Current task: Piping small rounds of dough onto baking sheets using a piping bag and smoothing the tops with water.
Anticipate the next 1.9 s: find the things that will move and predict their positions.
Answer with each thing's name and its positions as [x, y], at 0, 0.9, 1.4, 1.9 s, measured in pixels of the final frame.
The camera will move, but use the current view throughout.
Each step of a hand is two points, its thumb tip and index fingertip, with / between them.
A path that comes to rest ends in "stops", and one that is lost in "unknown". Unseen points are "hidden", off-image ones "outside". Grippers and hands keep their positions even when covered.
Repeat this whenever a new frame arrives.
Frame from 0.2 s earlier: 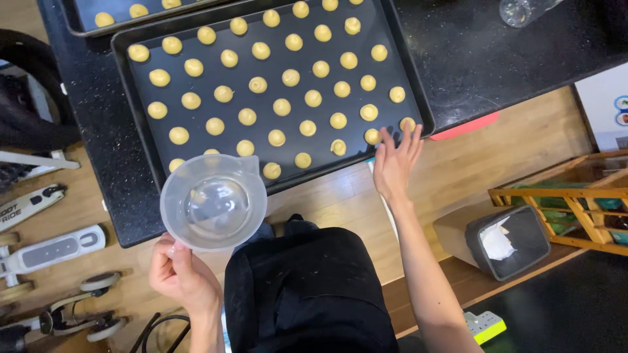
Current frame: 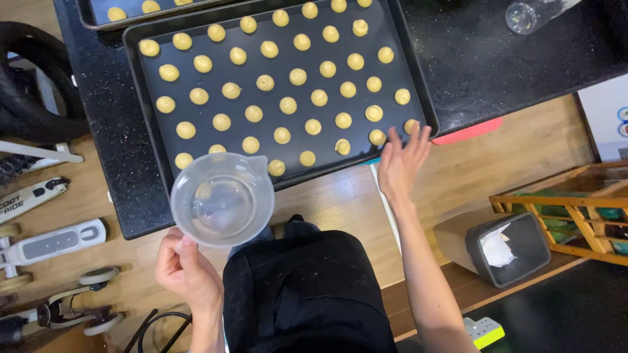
clear plastic measuring jug: [222, 200] [261, 233] [209, 228] [224, 226]
left hand: [189, 235]/[194, 251] [231, 252]/[216, 269] [177, 259]/[175, 279] [188, 257]/[189, 275]
right hand: [387, 145]/[389, 129] [339, 195]/[337, 195] [363, 170]/[354, 155] [354, 162]/[350, 141]

